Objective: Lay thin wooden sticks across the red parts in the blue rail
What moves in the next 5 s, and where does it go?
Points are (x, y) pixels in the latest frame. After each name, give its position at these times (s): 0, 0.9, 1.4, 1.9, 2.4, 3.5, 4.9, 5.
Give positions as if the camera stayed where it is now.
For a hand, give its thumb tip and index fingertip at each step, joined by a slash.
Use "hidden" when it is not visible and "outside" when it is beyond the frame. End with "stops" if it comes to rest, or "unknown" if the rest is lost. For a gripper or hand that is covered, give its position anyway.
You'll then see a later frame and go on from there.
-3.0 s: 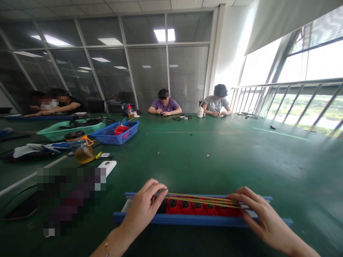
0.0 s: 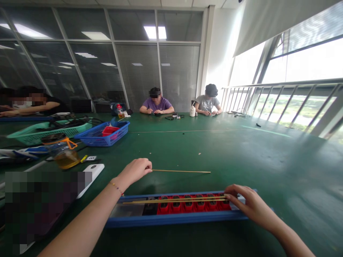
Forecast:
thin wooden stick: (176, 199) (205, 175) (187, 175) (183, 173) hidden (184, 172) (184, 167) (185, 167)
thin wooden stick: (178, 201) (178, 201) (178, 201) (178, 201) (176, 201) (187, 175) (184, 167) (185, 167)
left hand: (152, 170)/(150, 172) (152, 173)/(155, 175) (160, 174)/(156, 175) (156, 174)/(156, 175) unknown
right hand: (227, 196)/(225, 195) (257, 178)/(254, 180) (216, 175)/(216, 177) (213, 173)/(210, 174) (218, 200)/(218, 205) (215, 176)/(215, 178) (214, 166)/(212, 166) (219, 167)/(215, 167)

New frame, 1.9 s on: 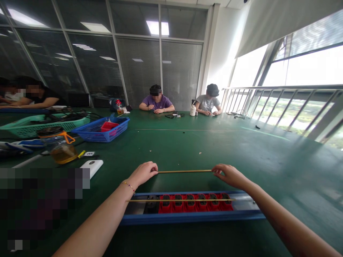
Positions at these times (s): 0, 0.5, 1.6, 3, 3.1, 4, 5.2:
thin wooden stick: (185, 171) hidden (186, 170) (187, 165) (188, 165) (186, 195) (180, 193)
thin wooden stick: (185, 171) hidden (186, 171) (187, 165) (188, 165) (186, 197) (182, 197)
thin wooden stick: (180, 201) (180, 200) (189, 174) (187, 166) (189, 165) (188, 198) (187, 199)
right hand: (215, 173)/(213, 173) (223, 200)/(222, 205) (218, 176)/(217, 178) (217, 166)/(214, 166) (222, 167)/(218, 167) (236, 200)/(224, 192) (229, 202)/(218, 193)

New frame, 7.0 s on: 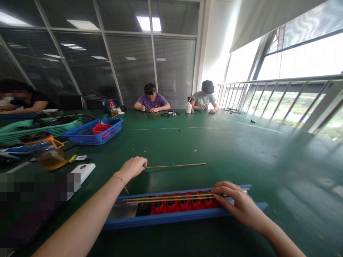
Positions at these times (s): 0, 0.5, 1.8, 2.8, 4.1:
thin wooden stick: (173, 196) (172, 197) (176, 168) (180, 167) (179, 167)
thin wooden stick: (175, 199) (175, 199) (175, 199) (174, 199) (180, 168)
left hand: (143, 168)/(144, 170) (144, 168)/(147, 170) (150, 170)/(149, 170) (149, 169)/(150, 171) (153, 169)/(150, 170)
right hand: (218, 197)/(211, 195) (215, 194)/(213, 197) (203, 167)/(201, 170) (223, 195)/(224, 197) (208, 167)/(208, 169)

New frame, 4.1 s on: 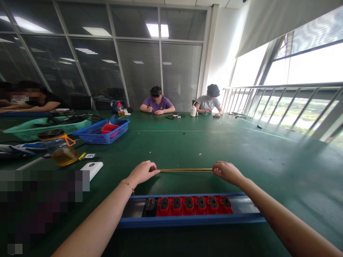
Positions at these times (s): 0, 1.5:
left hand: (160, 171)/(156, 172) (152, 170)/(156, 173)
right hand: (214, 172)/(214, 173) (210, 171)/(205, 170)

